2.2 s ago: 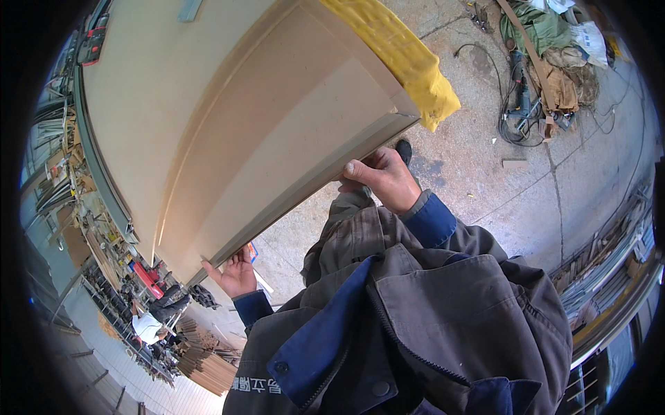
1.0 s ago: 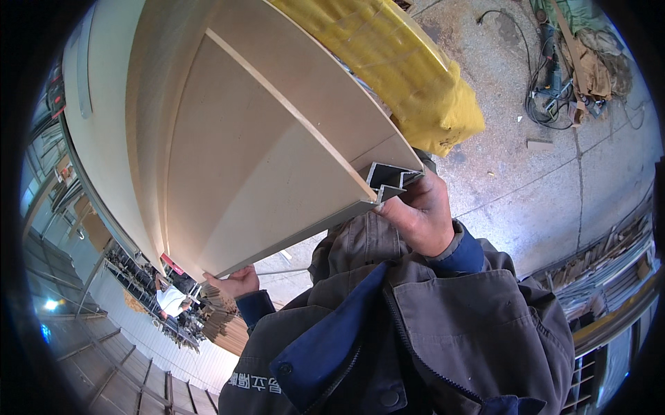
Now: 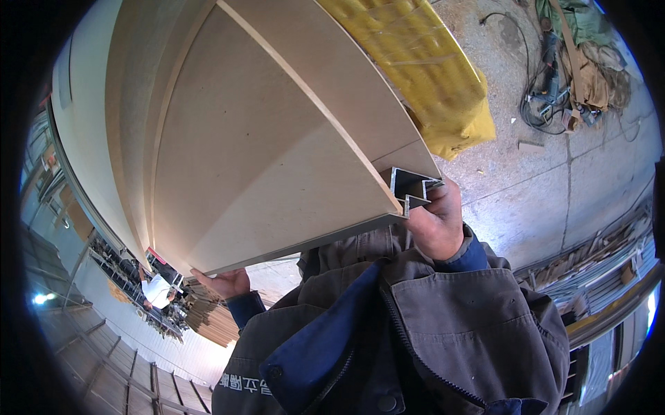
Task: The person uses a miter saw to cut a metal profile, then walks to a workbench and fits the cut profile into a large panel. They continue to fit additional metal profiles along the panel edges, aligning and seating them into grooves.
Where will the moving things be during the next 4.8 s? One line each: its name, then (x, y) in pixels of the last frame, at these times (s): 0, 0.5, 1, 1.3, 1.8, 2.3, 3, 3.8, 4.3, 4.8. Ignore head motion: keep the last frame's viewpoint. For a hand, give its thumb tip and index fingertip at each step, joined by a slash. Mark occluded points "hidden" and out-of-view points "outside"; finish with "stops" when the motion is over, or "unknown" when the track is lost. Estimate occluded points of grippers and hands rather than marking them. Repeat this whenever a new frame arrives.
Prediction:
short grey metal profile: (314, 243) (321, 245) (319, 246) (318, 234) (247, 243) (233, 237) (242, 235) (240, 248) (247, 250) (242, 253)
left hand: (192, 270)/(204, 250) (193, 271)/(205, 249) (193, 272)/(203, 248) (193, 270)/(204, 246) (205, 258)/(225, 232) (199, 267)/(217, 253) (208, 267)/(215, 256) stops
right hand: (390, 210)/(384, 177) (395, 209)/(388, 172) (397, 205)/(392, 171) (407, 193)/(400, 168) (331, 233)/(320, 213) (265, 232)/(262, 209) (280, 228)/(287, 193) (271, 240)/(274, 215) (294, 236)/(298, 204) (276, 243)/(285, 206)

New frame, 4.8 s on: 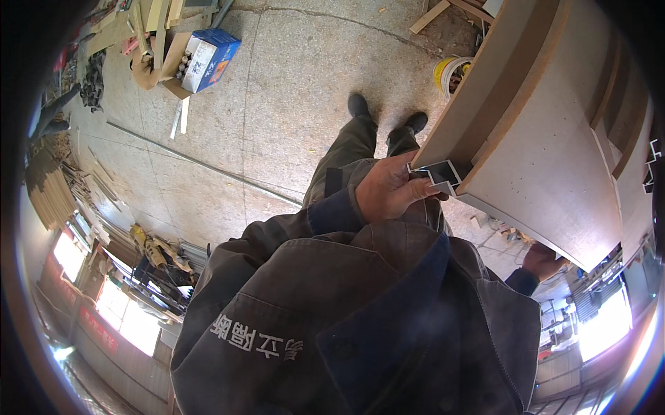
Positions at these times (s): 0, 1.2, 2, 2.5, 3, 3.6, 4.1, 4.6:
left hand: (434, 186)/(444, 168) (434, 185)/(446, 166) (433, 187)/(443, 167) (434, 190)/(438, 174) (434, 189)/(436, 180) (433, 188)/(436, 180) (432, 188)/(432, 184) (432, 190)/(436, 176)

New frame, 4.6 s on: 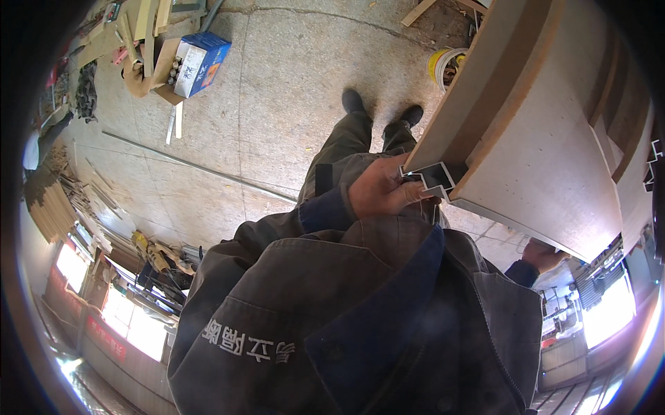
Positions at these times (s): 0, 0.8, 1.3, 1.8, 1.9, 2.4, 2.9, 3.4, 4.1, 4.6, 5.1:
short grey metal profile: (509, 222) (508, 223) (508, 223) (502, 223) (504, 222) (498, 217) (537, 226) (542, 226) (545, 235) (542, 239) (540, 246)
left hand: (428, 192)/(431, 176) (429, 192)/(432, 179) (426, 190)/(434, 175) (426, 190)/(432, 173) (427, 190)/(432, 172) (416, 186)/(423, 170) (482, 219)/(491, 189) (539, 225)/(522, 197) (549, 206)/(534, 201) (543, 202)/(530, 200) (544, 205)/(531, 184)
right hand: (571, 250)/(567, 229) (571, 250)/(568, 229) (571, 249)/(566, 226) (569, 250)/(566, 228) (569, 250)/(565, 228) (564, 249)/(560, 226) (558, 239)/(548, 218) (563, 243)/(559, 232) (573, 250)/(573, 239) (575, 254)/(575, 240) (574, 256)/(575, 240)

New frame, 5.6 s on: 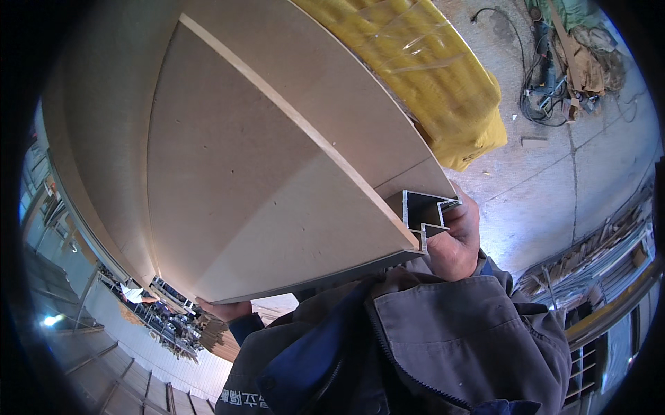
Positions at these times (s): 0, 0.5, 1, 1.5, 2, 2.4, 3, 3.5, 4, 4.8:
short grey metal profile: (327, 280) (338, 283) (335, 278) (284, 268) (254, 284) (245, 283) (218, 315) (227, 281) (211, 304) (211, 304)
left hand: (198, 295)/(209, 272) (196, 298)/(208, 271) (197, 296)/(207, 271) (199, 297)/(215, 276) (201, 293)/(223, 259) (205, 287)/(226, 254) (215, 293)/(231, 274) (221, 287)/(242, 271) (228, 291)/(247, 279) (225, 304)/(235, 295)
right hand: (417, 232)/(405, 177) (417, 233)/(405, 182) (419, 228)/(410, 177) (433, 193)/(415, 171) (448, 154)/(429, 141) (468, 130)/(439, 118) (467, 125)/(447, 121) (281, 236)/(283, 221) (244, 300)/(252, 288) (122, 268)/(104, 257)

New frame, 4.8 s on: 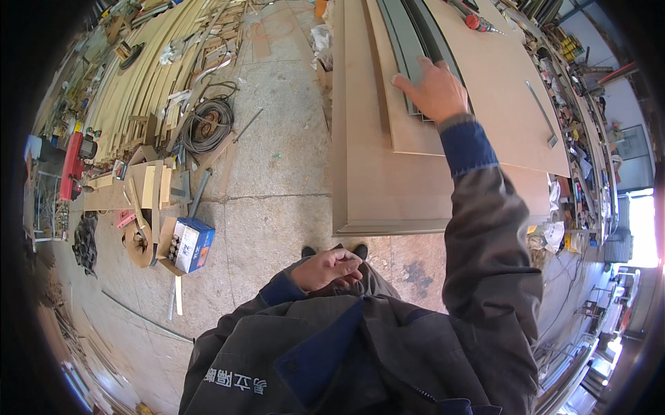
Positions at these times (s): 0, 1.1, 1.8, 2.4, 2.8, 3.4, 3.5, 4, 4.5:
long grey metal profile: (400, 31) (379, 3) (393, 28) (414, 81) (428, 97) (486, 89) (519, 111) (547, 170) (574, 203)
left hand: (354, 262)/(359, 264) (328, 247)/(336, 250) (325, 243)/(333, 250) (321, 247)/(329, 252) (323, 248)/(330, 254) (413, 164)/(413, 158) (446, 111)/(440, 113) (531, 99)/(523, 109) (571, 138)/(566, 149)
right hand: (401, 84)/(424, 66) (414, 85)/(417, 94) (417, 97)/(416, 104) (425, 95)/(424, 98) (431, 101)/(425, 99) (508, 223)/(510, 190) (533, 254)/(531, 216) (563, 322)/(563, 294) (559, 310)/(565, 288)

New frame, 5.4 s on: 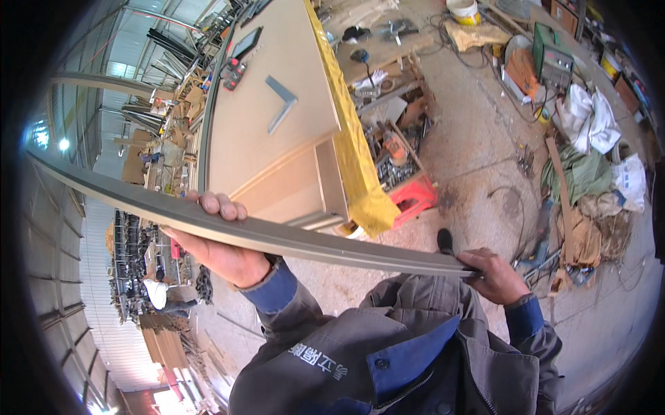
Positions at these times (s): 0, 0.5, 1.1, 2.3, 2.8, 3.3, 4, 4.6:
long grey metal profile: (244, 233) (315, 110) (426, 22) (372, 22) (340, 11) stops
left hand: (164, 232)/(193, 196) (262, 85)/(295, 75) (445, 21)/(439, 25) (281, 121)/(278, 129) (306, 151)/(302, 172) (320, 159)/(309, 165) (270, 151)/(277, 158) (287, 252)/(300, 263)
right hand: (467, 284)/(463, 256) (510, 233)/(514, 209) (544, 177)/(545, 171) (377, 29)/(384, 33) (308, 19)/(312, 28) (308, 25)/(309, 32) (286, 38)/(288, 40) (311, 38)/(314, 43)

